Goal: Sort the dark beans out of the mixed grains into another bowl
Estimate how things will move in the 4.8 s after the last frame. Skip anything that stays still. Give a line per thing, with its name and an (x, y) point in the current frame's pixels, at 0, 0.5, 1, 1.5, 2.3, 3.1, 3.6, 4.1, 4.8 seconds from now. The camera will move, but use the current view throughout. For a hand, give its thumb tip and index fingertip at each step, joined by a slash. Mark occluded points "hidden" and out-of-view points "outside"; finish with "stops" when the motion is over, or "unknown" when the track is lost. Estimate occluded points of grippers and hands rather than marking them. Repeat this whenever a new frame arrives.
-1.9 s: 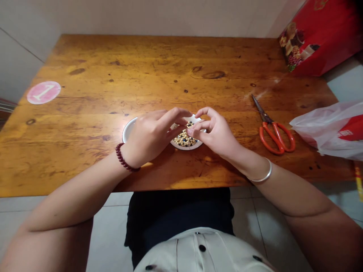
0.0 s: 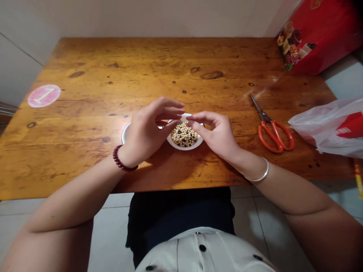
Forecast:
left hand: (182, 122)/(182, 109) (186, 124)/(184, 106) (186, 125)/(184, 106) (187, 121)/(180, 110) (189, 122)/(182, 113) (191, 125)/(185, 114) (182, 124)/(185, 118) (158, 123)/(158, 124) (148, 134)/(144, 138)
right hand: (187, 123)/(187, 120) (183, 129)/(192, 113) (183, 130)/(193, 116) (183, 131)/(194, 116) (184, 132)/(192, 119) (184, 129)/(191, 117) (184, 131)/(184, 120) (185, 128)/(183, 125) (186, 128)/(186, 126)

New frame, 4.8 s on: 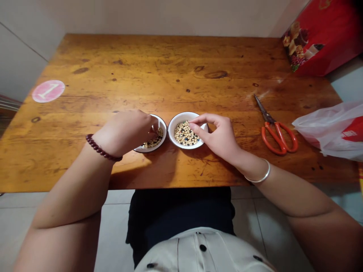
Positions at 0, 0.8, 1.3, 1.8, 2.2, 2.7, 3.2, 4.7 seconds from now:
pinch of mixed beans: hidden hidden hidden hidden (149, 130) (166, 124) (189, 116) (191, 116)
left hand: (152, 131)/(147, 135) (150, 130)/(143, 137) (146, 134)/(147, 133) (151, 131)/(145, 135) (149, 131)/(144, 138) (157, 125)/(159, 127) (195, 120)/(191, 119) (192, 119)/(186, 114)
right hand: (190, 126)/(189, 125) (190, 127)/(189, 126) (190, 126)/(189, 126) (190, 127)/(189, 126) (189, 127)/(189, 126) (190, 126)/(190, 127) (198, 123)/(198, 129) (191, 124)/(190, 119)

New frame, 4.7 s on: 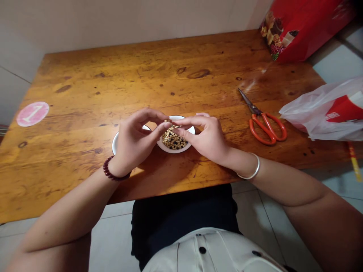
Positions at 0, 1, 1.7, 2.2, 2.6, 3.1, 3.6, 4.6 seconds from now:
left hand: (172, 126)/(166, 121) (162, 119)/(161, 115) (160, 131)/(165, 131) (165, 130)/(169, 131) (164, 129)/(168, 127) (166, 127)/(169, 127) (167, 127)/(169, 127) (169, 124)/(173, 127)
right hand: (174, 130)/(172, 125) (174, 130)/(172, 127) (170, 135)/(170, 131) (168, 135)/(180, 129) (171, 135)/(169, 129) (171, 132)/(172, 134) (171, 131)/(172, 134) (174, 130)/(175, 132)

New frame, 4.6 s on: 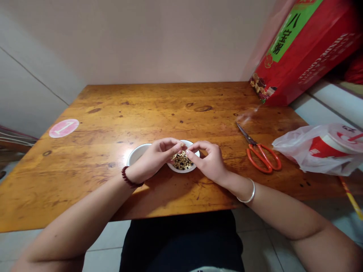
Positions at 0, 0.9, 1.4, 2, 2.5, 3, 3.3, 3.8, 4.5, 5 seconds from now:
left hand: (184, 146)/(185, 148) (181, 149)/(182, 148) (178, 142)/(178, 140) (173, 146)/(181, 138) (181, 149)/(184, 144) (184, 149)/(188, 144) (185, 150)/(189, 144) (184, 152)/(186, 144) (184, 152)/(187, 145) (184, 153)/(185, 149)
right hand: (186, 152)/(187, 153) (185, 152)/(184, 152) (183, 151)/(181, 147) (184, 153)/(182, 150) (184, 151)/(188, 144) (183, 154)/(194, 146) (183, 154)/(194, 146) (184, 154)/(196, 148) stops

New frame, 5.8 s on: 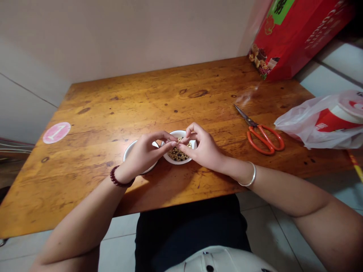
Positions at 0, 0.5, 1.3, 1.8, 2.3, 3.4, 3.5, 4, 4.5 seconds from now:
left hand: (177, 145)/(177, 143) (175, 142)/(176, 141) (174, 143)/(173, 142) (175, 143)/(173, 145) (140, 157)/(145, 150) (145, 158)/(142, 162) (146, 155)/(145, 159) (177, 140)/(175, 138) (178, 140)/(176, 138)
right hand: (177, 147)/(187, 139) (175, 145)/(175, 142) (176, 146)/(175, 140) (175, 147)/(175, 146) (177, 144)/(175, 142) (178, 144)/(178, 144) (178, 145)/(179, 145) (183, 141)/(184, 145) (182, 140)/(184, 146)

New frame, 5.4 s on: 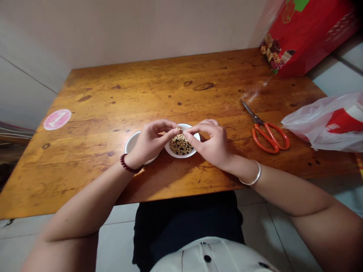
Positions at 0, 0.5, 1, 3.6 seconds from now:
left hand: (181, 132)/(179, 130) (178, 131)/(179, 128) (176, 134)/(176, 136) (171, 130)/(171, 133)
right hand: (184, 133)/(185, 137) (182, 133)/(181, 134) (179, 138)/(179, 138) unknown

